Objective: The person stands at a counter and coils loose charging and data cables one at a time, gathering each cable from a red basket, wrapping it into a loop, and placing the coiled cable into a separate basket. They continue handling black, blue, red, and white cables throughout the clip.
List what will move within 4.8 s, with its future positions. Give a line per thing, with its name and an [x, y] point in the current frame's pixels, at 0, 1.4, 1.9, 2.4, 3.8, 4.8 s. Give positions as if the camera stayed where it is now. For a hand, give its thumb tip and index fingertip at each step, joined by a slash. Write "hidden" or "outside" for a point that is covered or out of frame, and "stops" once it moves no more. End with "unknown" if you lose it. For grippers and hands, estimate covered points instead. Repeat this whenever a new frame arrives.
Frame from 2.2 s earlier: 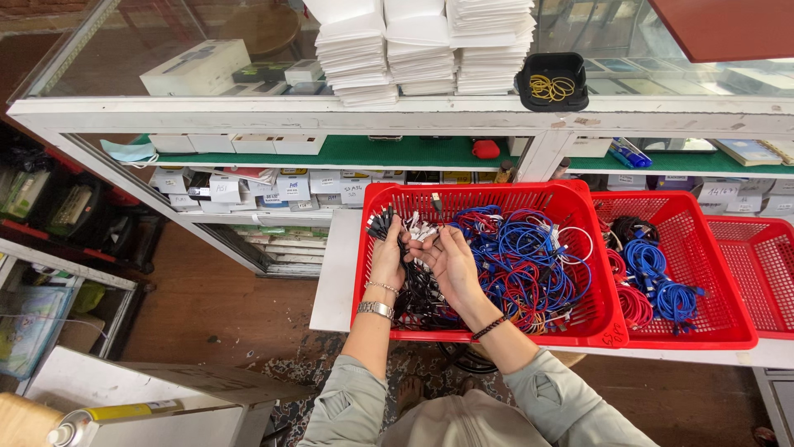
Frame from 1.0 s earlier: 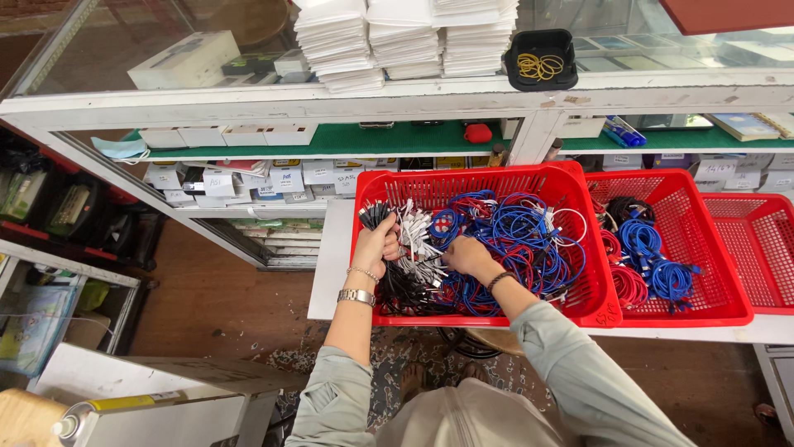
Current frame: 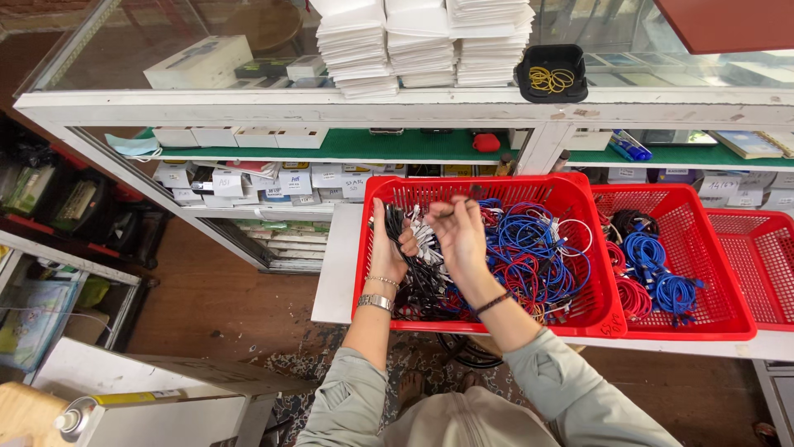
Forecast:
thick bundle of black cables: [396, 232] [397, 230] [328, 208] [321, 197] [424, 206] [433, 205]
left hand: [371, 202]/[404, 226] [414, 221]/[406, 242] [340, 181]/[336, 206] [332, 170]/[330, 195] [433, 176]/[449, 191] [451, 188]/[455, 206]
right hand: [462, 202]/[455, 203] [417, 199]/[415, 198] [425, 288]/[430, 270] [445, 240]/[449, 233] [499, 187]/[484, 182] [463, 173]/[461, 179]

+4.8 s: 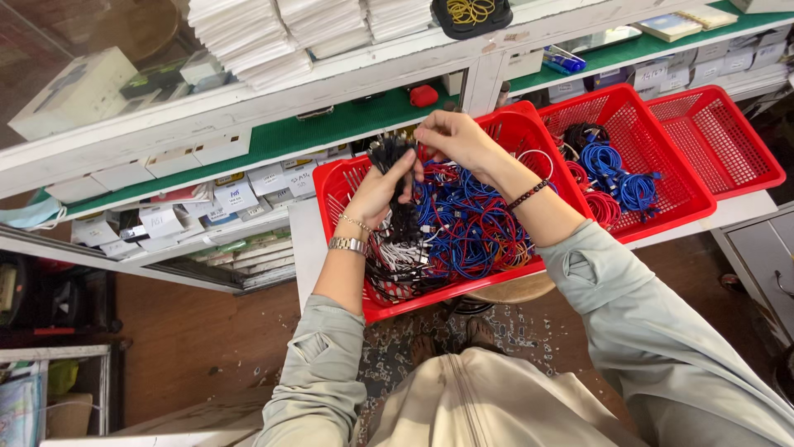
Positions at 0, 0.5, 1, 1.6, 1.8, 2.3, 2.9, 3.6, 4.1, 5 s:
thick bundle of black cables: [396, 174] [381, 173] [308, 181] [307, 188] [306, 186] [324, 180] [430, 177] [449, 170] [450, 154] [428, 154]
coiled black cable: hidden hidden hidden [423, 200] [433, 199] [508, 146] [516, 130] stops
left hand: [408, 151]/[418, 169] [388, 151]/[399, 167] [306, 146]/[316, 164] [304, 154]/[315, 170] [303, 154]/[314, 169] [328, 150]/[337, 166] [442, 171]/[442, 171] [464, 169]/[471, 181] [458, 153]/[459, 168] [426, 139]/[437, 148]
right hand: [416, 133]/[415, 139] [399, 140]/[390, 132] [452, 270]/[444, 265] [433, 175]/[433, 179] [446, 150]/[448, 156] [471, 176]/[470, 161] [404, 154]/[405, 140] [433, 143]/[426, 140] [473, 27]/[475, 28] [453, 53]/[449, 58]

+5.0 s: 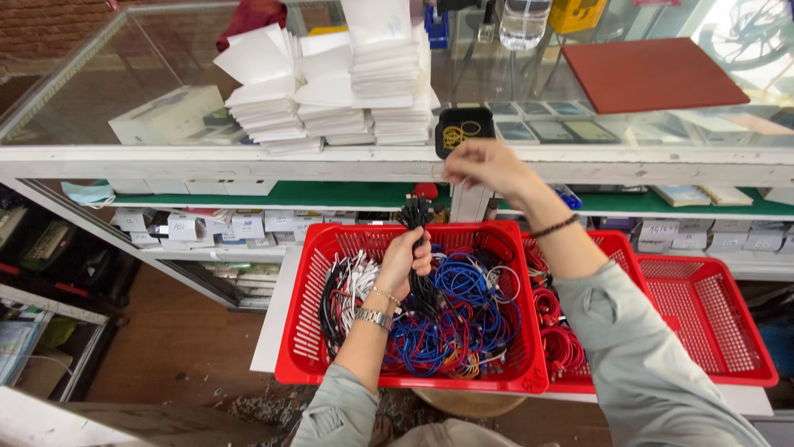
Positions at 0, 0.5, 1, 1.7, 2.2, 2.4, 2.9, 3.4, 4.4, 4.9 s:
thick bundle of black cables: [417, 242] [416, 261] [435, 268] [422, 263] [421, 258] [436, 261] [423, 251] [424, 256] [429, 262] [422, 261]
yellow rubber band: [442, 171] [430, 250] [465, 252] [426, 275] [451, 256] [439, 257] [433, 256] [430, 253] [429, 258] [423, 260]
left hand: [419, 228]/[426, 239] [424, 246]/[421, 261] [447, 272]/[438, 281] [430, 262]/[421, 266] [426, 257]/[430, 266] [434, 260]/[440, 276] [424, 260]/[416, 267] [424, 258]/[436, 265] [433, 266]/[427, 256] [424, 268]/[421, 264]
right hand: [453, 166]/[451, 168] [444, 241]/[436, 248] [471, 249]/[473, 221] [439, 296]/[441, 314] [499, 260]/[482, 246] [474, 262]/[455, 246] [442, 278]/[458, 230] [479, 261]/[467, 236] [462, 263]/[476, 238] [434, 261]/[437, 259]

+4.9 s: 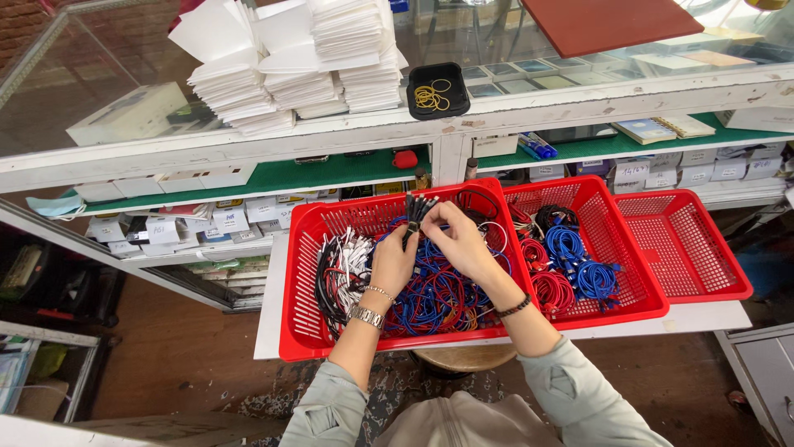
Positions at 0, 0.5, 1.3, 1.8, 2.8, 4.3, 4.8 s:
thick bundle of black cables: [412, 227] [404, 228] [401, 231] [426, 241] [422, 213] [643, 254] [664, 242]
yellow rubber band: [413, 226] [405, 227] [435, 220] [428, 238] [415, 178] [643, 221] [666, 213]
left hand: [415, 235]/[412, 233] [412, 234]/[407, 230] [402, 222]/[417, 220] [427, 255]/[431, 234] [425, 184]/[432, 175] [612, 288]/[609, 286] [538, 224]/[543, 222]
right hand: [423, 224]/[427, 222] [415, 231]/[422, 228] [486, 217]/[472, 210] [439, 234]/[436, 200] [420, 259]/[418, 259] [617, 278]/[626, 254] [561, 230]/[563, 224]

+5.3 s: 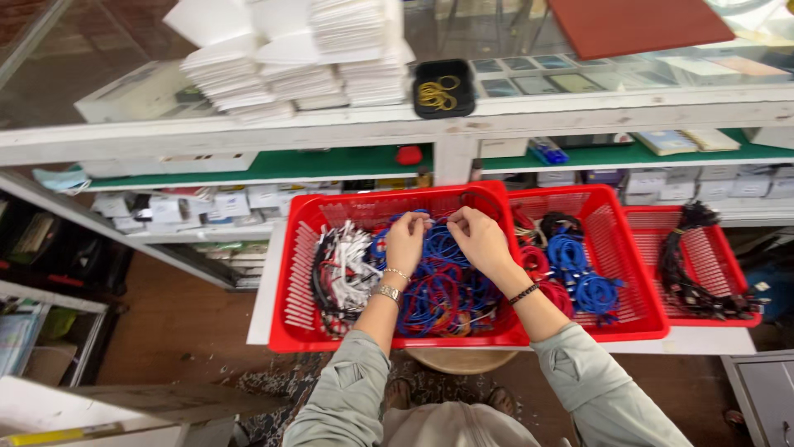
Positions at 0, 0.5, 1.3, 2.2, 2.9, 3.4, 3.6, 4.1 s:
thin bunch of black cables: [320, 283] [320, 283] [320, 283] [325, 273] [315, 267] [297, 276] [290, 282] [296, 268]
left hand: [421, 215]/[426, 214] [306, 231]/[321, 226] [332, 229]/[338, 217] [314, 235]/[328, 226] [330, 221]/[344, 234] [306, 243]/[319, 239] [302, 244]/[317, 240] [304, 218]/[326, 219]
right hand: [451, 225]/[454, 220] [370, 258]/[373, 256] [363, 239]/[366, 238] [351, 265]/[347, 254] [338, 263]/[344, 264] [335, 284]/[342, 277] [343, 276]/[350, 272] [337, 285]/[339, 285]

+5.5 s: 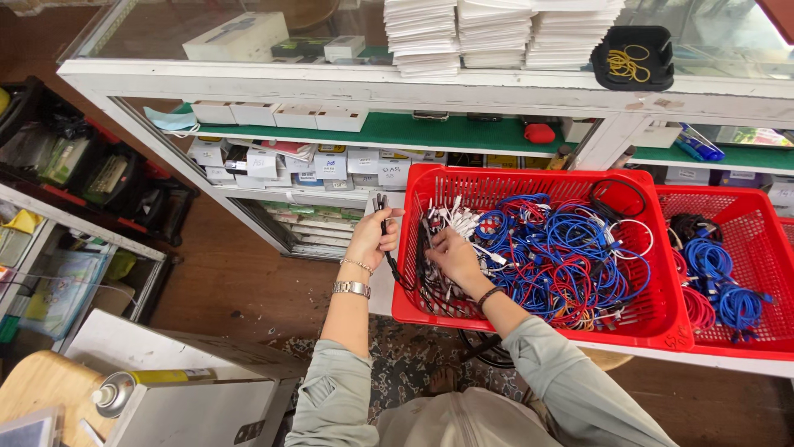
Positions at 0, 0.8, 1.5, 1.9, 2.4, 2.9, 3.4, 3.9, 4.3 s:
thin bunch of black cables: [390, 257] [410, 241] [407, 246] [415, 246] [410, 255] [387, 265] [393, 262] [419, 246] [378, 253]
left hand: [390, 207]/[403, 212] [397, 195]/[415, 200] [403, 204]/[417, 212] [416, 205]/[424, 215] [430, 222]/[427, 233] [387, 204]/[388, 221] [394, 205]/[401, 216] [420, 189]/[421, 207] [382, 192]/[383, 205]
right hand: [424, 252]/[431, 242] [426, 232]/[425, 231] [431, 220]/[442, 218] [431, 239]/[441, 243] [404, 199]/[394, 211] [412, 265]/[427, 270] [430, 241]/[438, 243] [424, 261]/[433, 261] [418, 267]/[419, 275]

